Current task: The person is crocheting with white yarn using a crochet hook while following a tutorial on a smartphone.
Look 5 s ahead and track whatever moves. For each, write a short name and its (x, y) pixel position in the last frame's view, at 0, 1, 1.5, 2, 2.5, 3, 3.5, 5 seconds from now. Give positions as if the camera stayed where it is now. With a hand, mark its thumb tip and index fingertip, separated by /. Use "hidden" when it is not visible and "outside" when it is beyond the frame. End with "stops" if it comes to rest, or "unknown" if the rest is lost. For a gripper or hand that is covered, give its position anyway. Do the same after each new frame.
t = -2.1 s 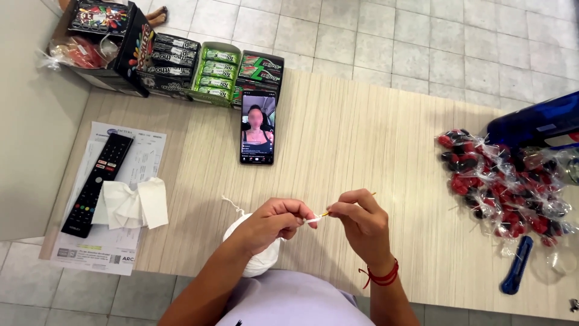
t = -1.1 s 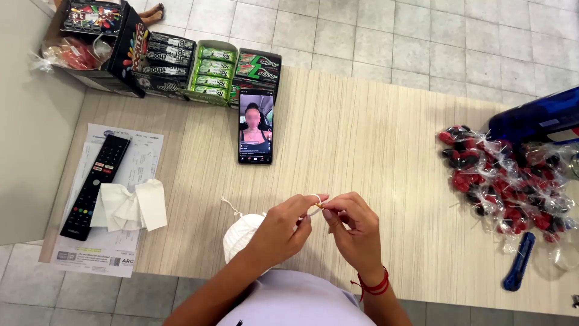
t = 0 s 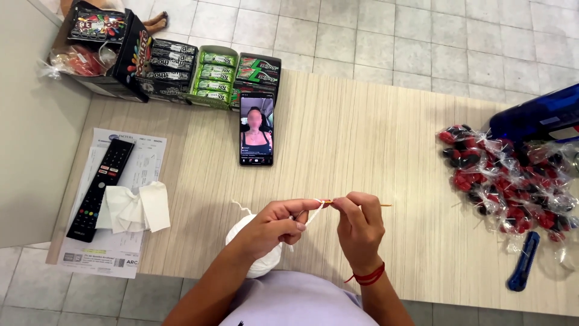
gold crochet hook: (355, 203) (351, 206) (355, 208) (351, 211) (359, 207) (358, 211) (351, 208) (324, 199)
white yarn strand: (317, 210) (314, 225) (316, 209) (317, 205) (315, 207) (313, 206) (315, 211) (317, 199)
left hand: (302, 226)/(324, 204) (297, 223)/(313, 228) (318, 229)/(323, 209) (317, 213)/(329, 200) (317, 214)/(326, 206) (314, 214)/(325, 208) (311, 209)/(319, 214) (302, 208)/(321, 199)
right hand: (341, 196)/(337, 201) (340, 207)/(332, 214) (336, 204)/(334, 209) (335, 205)/(331, 209) (345, 203)/(332, 207) (340, 206)/(330, 210) (334, 206)/(332, 214) (325, 202)/(323, 202)

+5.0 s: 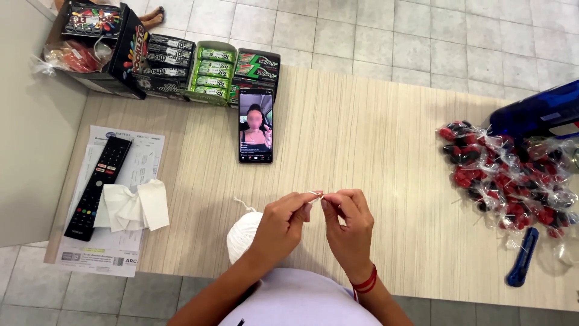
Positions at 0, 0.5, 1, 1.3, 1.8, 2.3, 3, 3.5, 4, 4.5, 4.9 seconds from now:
gold crochet hook: (324, 197) (351, 204) (329, 204) (328, 203) (331, 199) (337, 199) (335, 200) (336, 192) (354, 202) (365, 198) (365, 202)
white yarn strand: (317, 197) (311, 204) (317, 202) (318, 200) (322, 197) (328, 193) (326, 195) (327, 189) (326, 196) (325, 201) (320, 209)
left hand: (302, 206)/(321, 196) (302, 202)/(313, 207) (308, 204)/(316, 207) (313, 208)/(319, 203) (323, 208)/(322, 201) (328, 199)/(331, 196) (325, 201)/(334, 192) (323, 199)/(331, 188) (315, 206)/(328, 199) (317, 212)/(329, 205) (316, 217)/(329, 210)
right hand: (325, 199)/(323, 199) (337, 198)/(327, 200) (329, 204)/(324, 201) (329, 208)/(323, 197) (334, 206)/(330, 198) (341, 204)/(337, 196) (337, 203)/(334, 199) (337, 196)/(334, 192) (337, 193)/(334, 191) (354, 193)/(338, 195) (335, 197)/(335, 199)

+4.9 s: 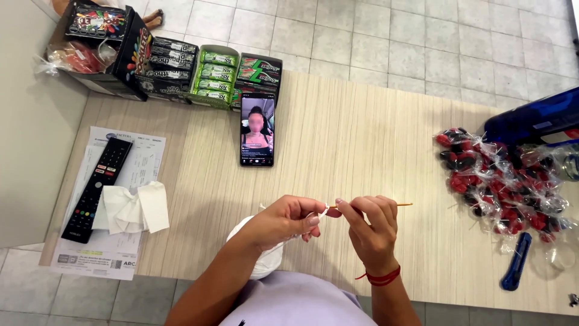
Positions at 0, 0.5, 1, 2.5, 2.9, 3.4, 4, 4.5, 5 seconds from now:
gold crochet hook: (367, 206) (354, 210) (338, 207) (328, 199) (333, 202) stops
white yarn strand: (322, 213) (327, 214) (329, 205) (321, 201) (326, 205) stops
left hand: (319, 221)/(330, 214) (316, 216)/(331, 218) (325, 213)/(332, 204) (318, 211)/(325, 200) (319, 209)/(330, 204) (320, 204)/(330, 201) (320, 205)/(329, 207) stops
right hand: (337, 201)/(338, 202) (347, 208)/(340, 210) (340, 211)/(334, 202) (331, 198)/(330, 197) (338, 202)/(335, 199) (337, 199)/(335, 196) (337, 205)/(334, 202) stops

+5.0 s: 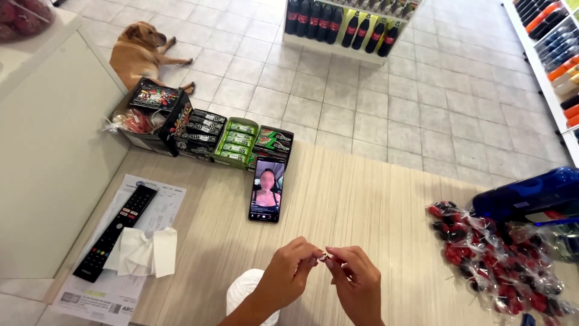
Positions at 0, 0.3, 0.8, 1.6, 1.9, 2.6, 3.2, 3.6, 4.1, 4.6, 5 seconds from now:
gold crochet hook: (329, 257) (330, 264) (348, 266) (362, 271) (358, 268) (328, 262) (313, 257) (319, 270) (345, 273) (348, 266) (338, 259)
white yarn strand: (323, 256) (323, 264) (320, 265) (318, 268) (316, 272) (319, 262) (308, 265) (309, 267) (315, 273) (304, 253) (279, 233)
left hand: (315, 254)/(322, 261) (312, 263)/(323, 266) (313, 265)/(320, 272) (314, 265)/(321, 274) (299, 274)/(316, 278) (312, 270)/(320, 263) (304, 269)/(304, 267) (299, 271)/(308, 259) (284, 305)/(285, 306) (257, 272)/(261, 271) (217, 224)/(220, 219)
right hand: (329, 260)/(326, 251) (332, 264)/(329, 261) (332, 261)/(330, 260) (343, 263)/(336, 264) (348, 265)/(334, 268) (328, 265)/(324, 261) (311, 257)/(310, 257) (316, 253)/(313, 255) (348, 255)/(345, 254) (352, 248)/(351, 245) (341, 241)/(339, 241)

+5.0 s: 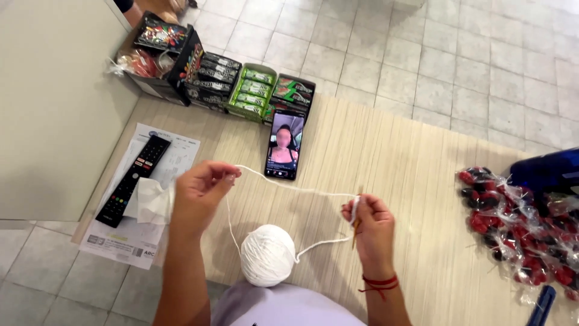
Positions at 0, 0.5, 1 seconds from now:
gold crochet hook: (356, 218) (326, 197) (321, 193)
left hand: (234, 176)/(236, 172) (252, 184)/(253, 177) (283, 172)/(264, 136)
right hand: (361, 200)/(360, 200) (326, 197)/(326, 196) (323, 196)/(324, 195)

